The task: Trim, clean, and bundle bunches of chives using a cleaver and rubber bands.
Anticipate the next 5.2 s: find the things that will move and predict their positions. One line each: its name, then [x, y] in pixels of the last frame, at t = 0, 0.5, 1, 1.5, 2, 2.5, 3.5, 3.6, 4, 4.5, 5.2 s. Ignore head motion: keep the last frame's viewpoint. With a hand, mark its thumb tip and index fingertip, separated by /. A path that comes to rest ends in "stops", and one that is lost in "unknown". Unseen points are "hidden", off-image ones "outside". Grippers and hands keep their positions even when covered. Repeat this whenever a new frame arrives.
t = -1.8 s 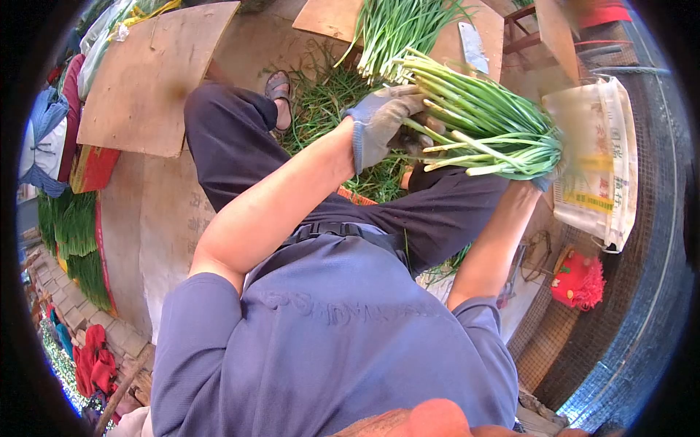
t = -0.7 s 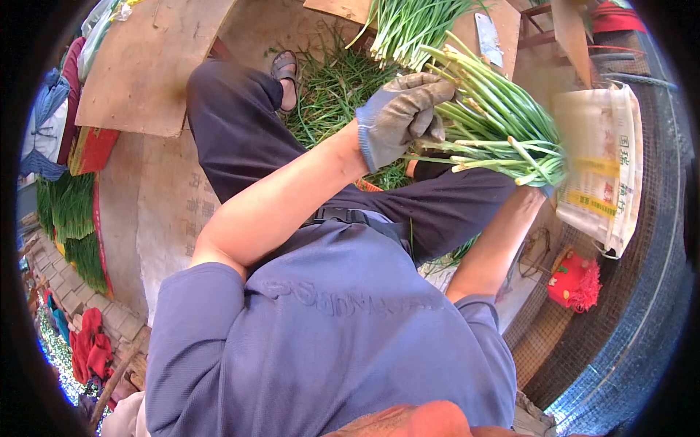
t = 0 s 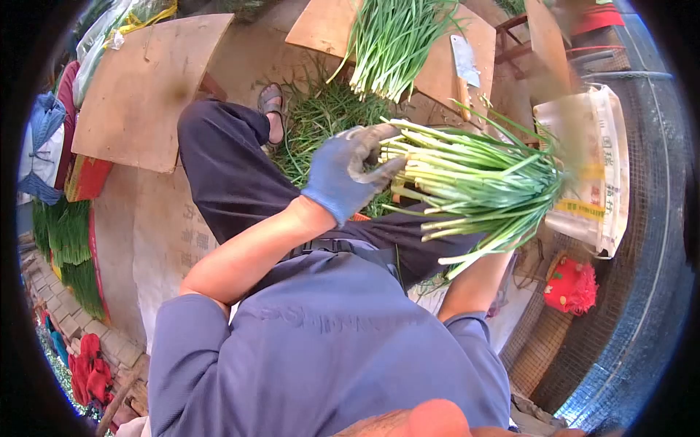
bunch of cleaned chives: [487, 184] [493, 205] [500, 217] [506, 219] [505, 212] [514, 210] [512, 216] [513, 214] [518, 215] [509, 189] [444, 42]
left hand: [393, 164]/[386, 141] [411, 182]/[421, 170] [380, 180]/[380, 174] [449, 191]/[438, 176] [426, 175]/[408, 168] [374, 158]/[377, 139] [396, 167]/[388, 161] [371, 167]/[362, 158] [313, 157]/[301, 157] [473, 185]/[469, 144] [361, 29]/[359, 45]
right hand: [564, 187]/[558, 162] [579, 197]/[577, 169] [582, 206]/[581, 178] [584, 202]/[583, 173] [587, 198]/[586, 168] [599, 200]/[597, 167] [607, 210]/[607, 175] [606, 213]/[607, 177] [611, 214]/[611, 176] [588, 183]/[580, 139] outside

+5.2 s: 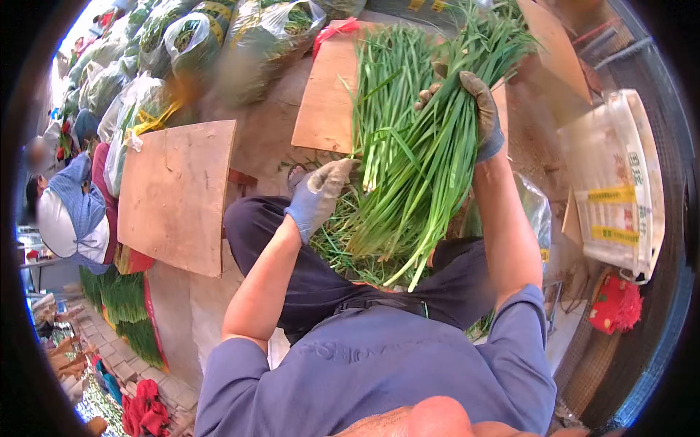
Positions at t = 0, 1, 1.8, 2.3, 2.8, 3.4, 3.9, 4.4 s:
bunch of cleaned chives: [437, 142] [369, 98] [358, 104] stops
left hand: [346, 163]/[352, 172] [355, 37]/[360, 47] [332, 113]/[336, 106] [326, 114]/[333, 111] [331, 115]/[336, 110] [344, 124]/[332, 91] [343, 124]/[331, 93] [335, 123]/[328, 97]
right hand: [466, 76]/[439, 70] [388, 24]/[394, 30] [390, 155]/[395, 128] [336, 140]/[341, 124] [363, 251]/[366, 242] [351, 162]/[360, 144] [355, 147]/[366, 143] [353, 137]/[361, 129]

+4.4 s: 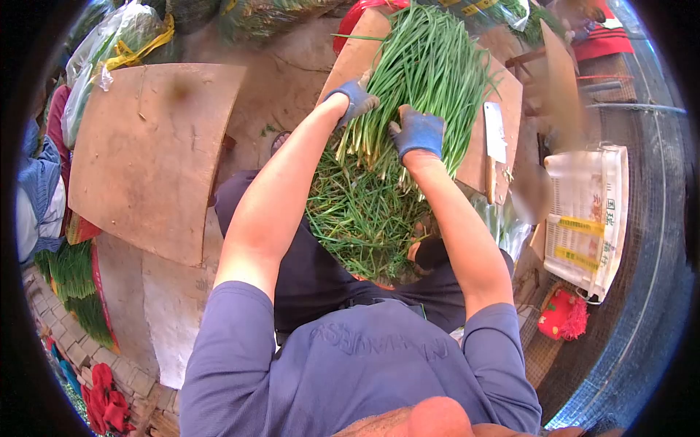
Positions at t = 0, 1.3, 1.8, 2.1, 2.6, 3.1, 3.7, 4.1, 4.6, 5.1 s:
left hand: [375, 103]/[367, 71] [385, 96]/[372, 79] [376, 92]/[365, 75] [379, 95]/[370, 76] [399, 105]/[372, 69] [385, 113]/[380, 71] [391, 113]/[375, 73] [388, 107]/[371, 70] [385, 105]/[369, 72] [387, 114]/[370, 77]
right hand: [394, 125]/[404, 119] [406, 258]/[406, 264] [345, 175]/[359, 172] [357, 167]/[367, 165] [378, 174]/[383, 165] [389, 148]/[400, 126] [405, 130]/[414, 127] [450, 150]/[448, 147] [400, 128]/[408, 127] [380, 158]/[394, 150]

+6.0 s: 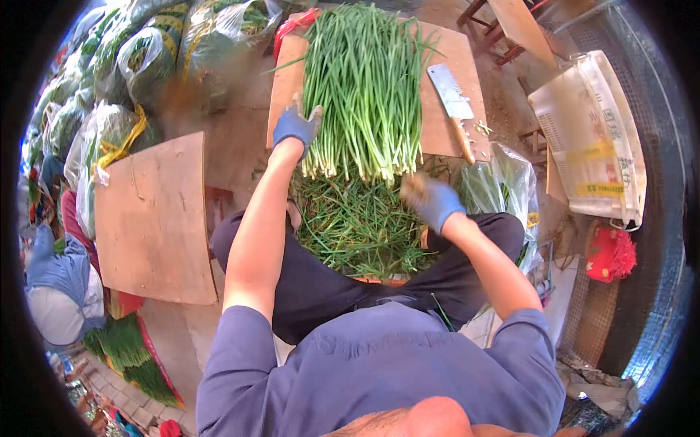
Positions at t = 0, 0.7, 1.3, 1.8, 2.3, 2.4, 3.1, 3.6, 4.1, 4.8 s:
bunch of cleaned chives: [345, 96] [368, 83] [368, 82] [362, 65] stops
clear plastic bag of chives with yellow tape: [503, 199] [503, 199] [503, 199] [492, 230] [493, 229] [499, 227] [536, 217] [539, 214] [548, 216] [547, 214]
left hand: [321, 110]/[293, 94] [357, 112]/[339, 93] [354, 110]/[334, 100] [516, 188]/[518, 165] [535, 229]/[524, 226] [567, 201]/[557, 201] [579, 180]/[569, 185] [575, 174]/[568, 177] [576, 177]/[566, 178] [573, 170]/[567, 172]
right hand: [404, 194]/[409, 183] [382, 124]/[412, 108] [374, 202]/[370, 193] [516, 272]/[520, 268] [525, 220]/[527, 216] [542, 218]/[544, 215] [503, 178]/[517, 179] [513, 187]/[528, 178] [480, 150]/[487, 152] [511, 158]/[519, 157]

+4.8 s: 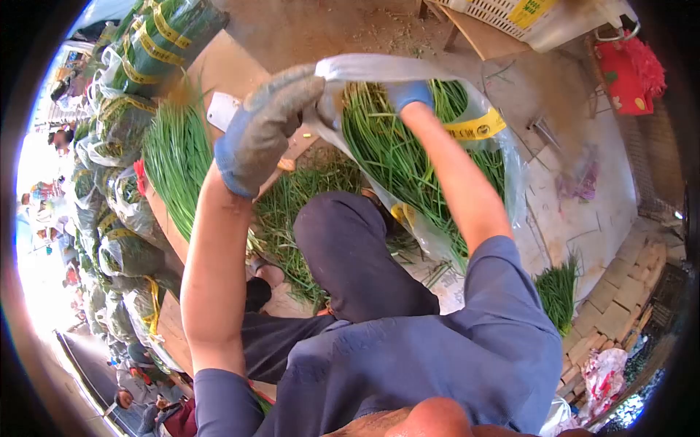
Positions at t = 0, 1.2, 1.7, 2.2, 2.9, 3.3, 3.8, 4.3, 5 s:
clear plastic bag of chives with yellow tape: [427, 147] [384, 150] [381, 138] [389, 153] [423, 171] stops
bunch of untrimmed chives: hidden hidden hidden hidden [439, 143] [495, 145] [599, 210] [545, 353] [464, 313]
left hand: [320, 85]/[346, 82] [293, 107]/[323, 86] [313, 114]/[325, 77] [298, 109]/[308, 79] [415, 75]/[405, 65] [376, 86]/[357, 92] [382, 89]/[360, 88] [492, 332]/[566, 302] [472, 311]/[503, 299]
right hand: [375, 80]/[393, 62] [391, 98]/[419, 87] [380, 84]/[398, 65] [407, 86]/[414, 76] [423, 87]/[418, 84] [550, 105]/[552, 89] unknown

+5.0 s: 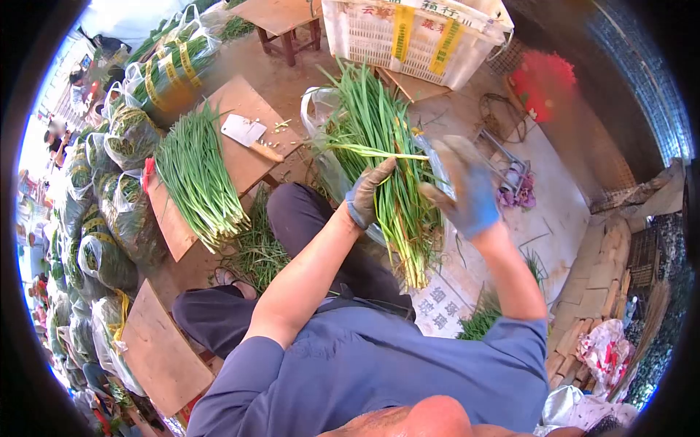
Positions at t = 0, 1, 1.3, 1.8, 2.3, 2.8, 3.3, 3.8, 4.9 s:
bunch of untrimmed chives: [388, 169] [410, 115] [430, 105] [239, 159] [150, 271] [196, 281] [141, 300] [124, 335] [109, 354]
left hand: [389, 157]/[410, 162] [414, 189]/[422, 164] [410, 184]/[427, 165] [257, 204]/[276, 160] [211, 311]/[202, 298] [161, 320]/[159, 312] [182, 306]/[166, 295] [82, 332]/[82, 319] unknown
right hand: [438, 176]/[441, 153] [458, 65]/[414, 69] [505, 43]/[446, 23] outside/[195, 20] [140, 305]/[137, 295] [214, 292]/[203, 280] [148, 312]/[142, 301] [127, 345]/[100, 304] [183, 319]/[174, 292]

